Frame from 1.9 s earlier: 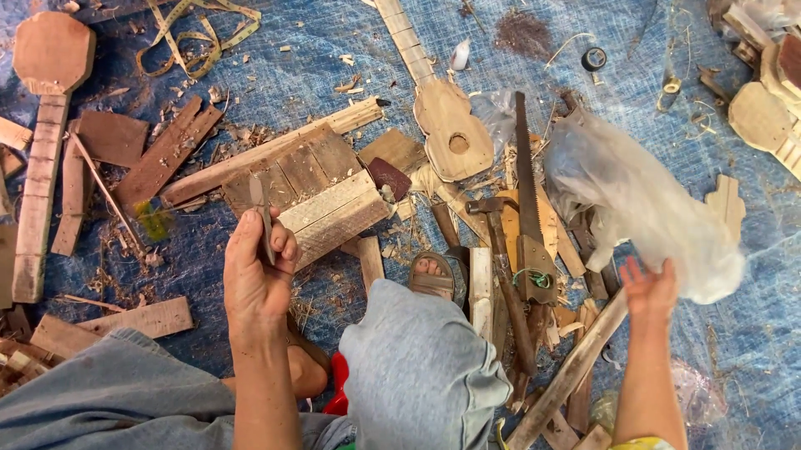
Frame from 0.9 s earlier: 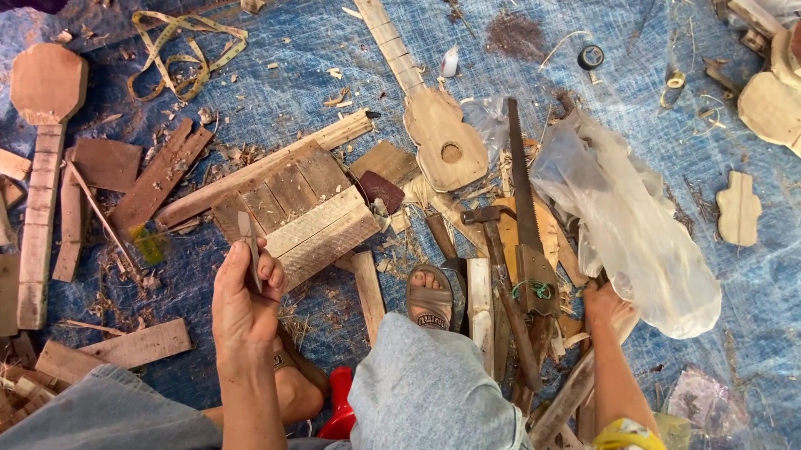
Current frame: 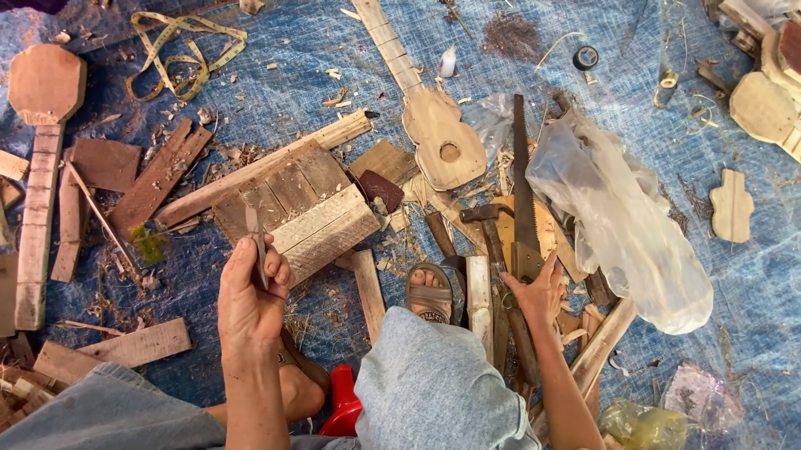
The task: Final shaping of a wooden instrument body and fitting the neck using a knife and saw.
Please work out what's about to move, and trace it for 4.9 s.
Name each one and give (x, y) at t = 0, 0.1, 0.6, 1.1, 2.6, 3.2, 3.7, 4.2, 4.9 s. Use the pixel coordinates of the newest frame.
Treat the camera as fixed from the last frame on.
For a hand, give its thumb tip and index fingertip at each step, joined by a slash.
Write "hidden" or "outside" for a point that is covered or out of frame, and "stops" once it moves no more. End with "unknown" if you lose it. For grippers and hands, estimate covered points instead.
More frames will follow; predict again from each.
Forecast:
hand saw: (526, 231) (526, 231) (543, 226) (539, 238) (531, 235) stops
long curved dark knife: hidden hidden hidden hidden (469, 327) (465, 331) hidden hidden (336, 171)
small thin wood strip: (257, 245) (255, 245) (249, 246) (242, 248) (233, 260) (242, 250) (287, 218) (304, 178) (320, 172)
left hand: (245, 242)/(265, 238) (243, 241)/(263, 237) (237, 242)/(257, 237) (230, 244)/(250, 240) (221, 258)/(243, 252) (234, 244)/(251, 238) (284, 227)/(292, 219) (305, 187)/(307, 182) (316, 177)/(315, 175)
right hand: (503, 269)/(554, 252) (506, 271)/(548, 256) (539, 280)/(573, 252) (523, 347)/(547, 343) (547, 281)/(545, 268) (444, 378)/(474, 371) unknown

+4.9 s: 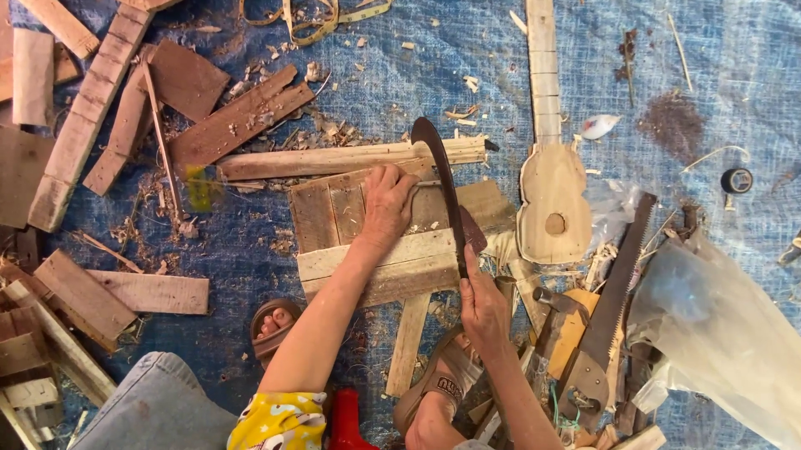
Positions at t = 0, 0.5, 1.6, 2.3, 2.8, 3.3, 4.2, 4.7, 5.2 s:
long curved dark knife: (454, 212) (448, 210) (453, 195) (445, 206) (442, 213) (448, 209) (455, 205) (447, 198) (465, 172)
right hand: (466, 279)/(466, 246) (461, 273)/(461, 241) (474, 267)/(472, 233) (467, 265)/(461, 236) (467, 263)/(458, 234) (471, 270)/(464, 240) (475, 266)/(471, 234) (466, 255)/(462, 223) (484, 258)/(489, 225)

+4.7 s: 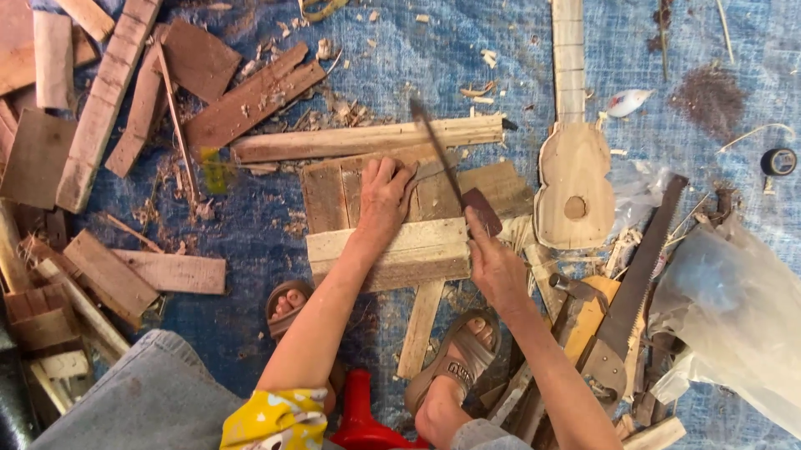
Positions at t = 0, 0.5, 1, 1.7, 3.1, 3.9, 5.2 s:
long curved dark knife: (453, 181) (470, 153) (499, 235) (484, 346) stops
small thin wood strip: (429, 170) (430, 166) (422, 179) (514, 321) (513, 346) (439, 231) (472, 234)
left hand: (415, 179)/(416, 169) (414, 179)/(414, 170) (406, 175)/(402, 173) (468, 309)/(480, 312) (509, 368)/(497, 372) (435, 227)/(443, 230) (474, 239)/(483, 239)
right hand: (473, 240)/(469, 207) (489, 244)/(495, 210) (495, 312)/(513, 284) (539, 364)/(579, 343) (534, 320)/(523, 344) (594, 228)/(598, 239) (583, 233)/(600, 239)

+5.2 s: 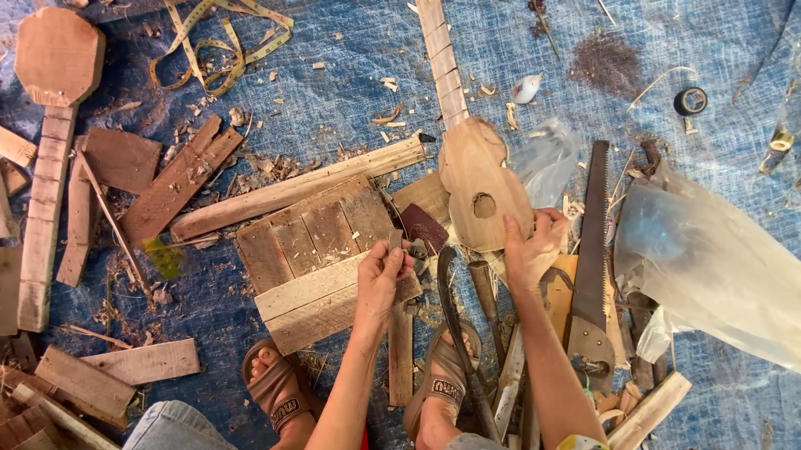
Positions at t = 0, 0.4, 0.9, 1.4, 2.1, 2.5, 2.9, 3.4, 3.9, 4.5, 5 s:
small thin wood strip: (396, 241) (391, 238) (388, 121) (418, 71) (348, 189) (293, 232) (283, 256) (276, 253) (256, 263) hidden hidden
small wooden guitar with sound hole: (476, 160) (472, 152) (485, 166) (484, 162) (461, 229) (413, 250) (379, 256) (367, 243) (380, 243) (374, 240) (375, 235)
left hand: (398, 246)/(408, 243) (395, 243)/(405, 241) (405, 117)/(400, 124) (440, 77)/(432, 69) (376, 186)/(364, 167) (317, 220)/(295, 207) (297, 240)/(270, 237) (290, 231)/(258, 237) (262, 255)/(255, 242) (328, 250)/(313, 209) (312, 216)/(310, 197)
right hand: (507, 211)/(527, 212) (509, 202)/(525, 194) (525, 222)/(527, 217) (533, 230)/(529, 222) (545, 250)/(537, 232) (515, 243)/(509, 225) (473, 236)/(469, 216) (456, 216)/(451, 198) (453, 215)/(449, 200) (453, 213)/(455, 197) (455, 208)/(460, 191)

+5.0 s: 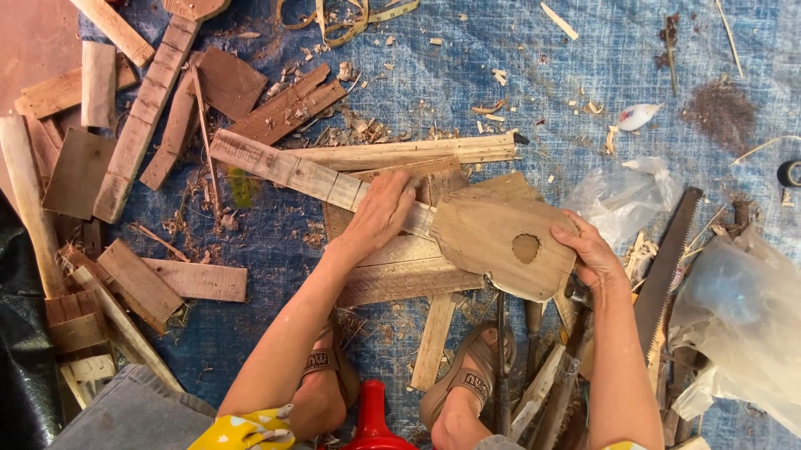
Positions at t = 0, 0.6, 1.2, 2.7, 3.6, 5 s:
left hand: (416, 196)/(417, 176) (425, 194)/(439, 195) (426, 197)/(449, 195) (429, 245)/(445, 186) (430, 237)/(444, 185) (427, 237)/(433, 194)
right hand: (551, 227)/(557, 210) (554, 228)/(558, 211) (555, 226)/(559, 210) (553, 224)/(558, 208) (553, 223)/(562, 207) (559, 240)/(581, 221)

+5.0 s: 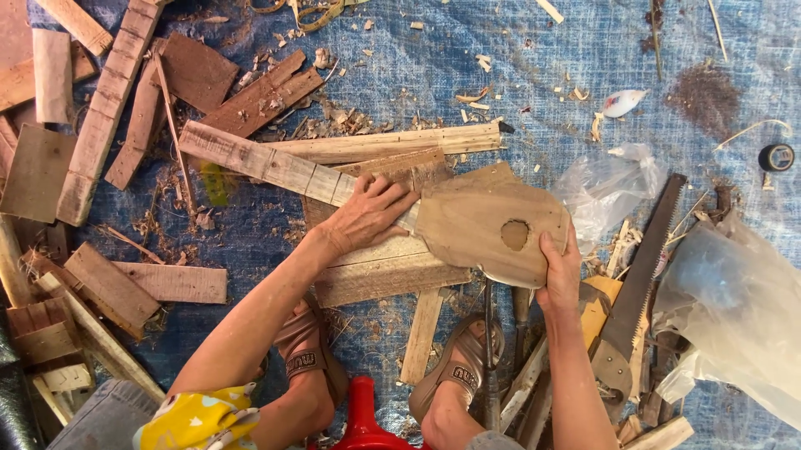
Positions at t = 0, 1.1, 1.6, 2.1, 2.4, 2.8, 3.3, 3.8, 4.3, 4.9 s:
left hand: (413, 235)/(417, 191) (405, 225)/(406, 183) (407, 228)/(409, 187) (408, 228)/(407, 189) (410, 233)/(407, 190) (412, 228)/(412, 185) (411, 181)/(414, 181) (415, 186)/(420, 186) (412, 186)/(423, 188) (428, 191)/(418, 160)

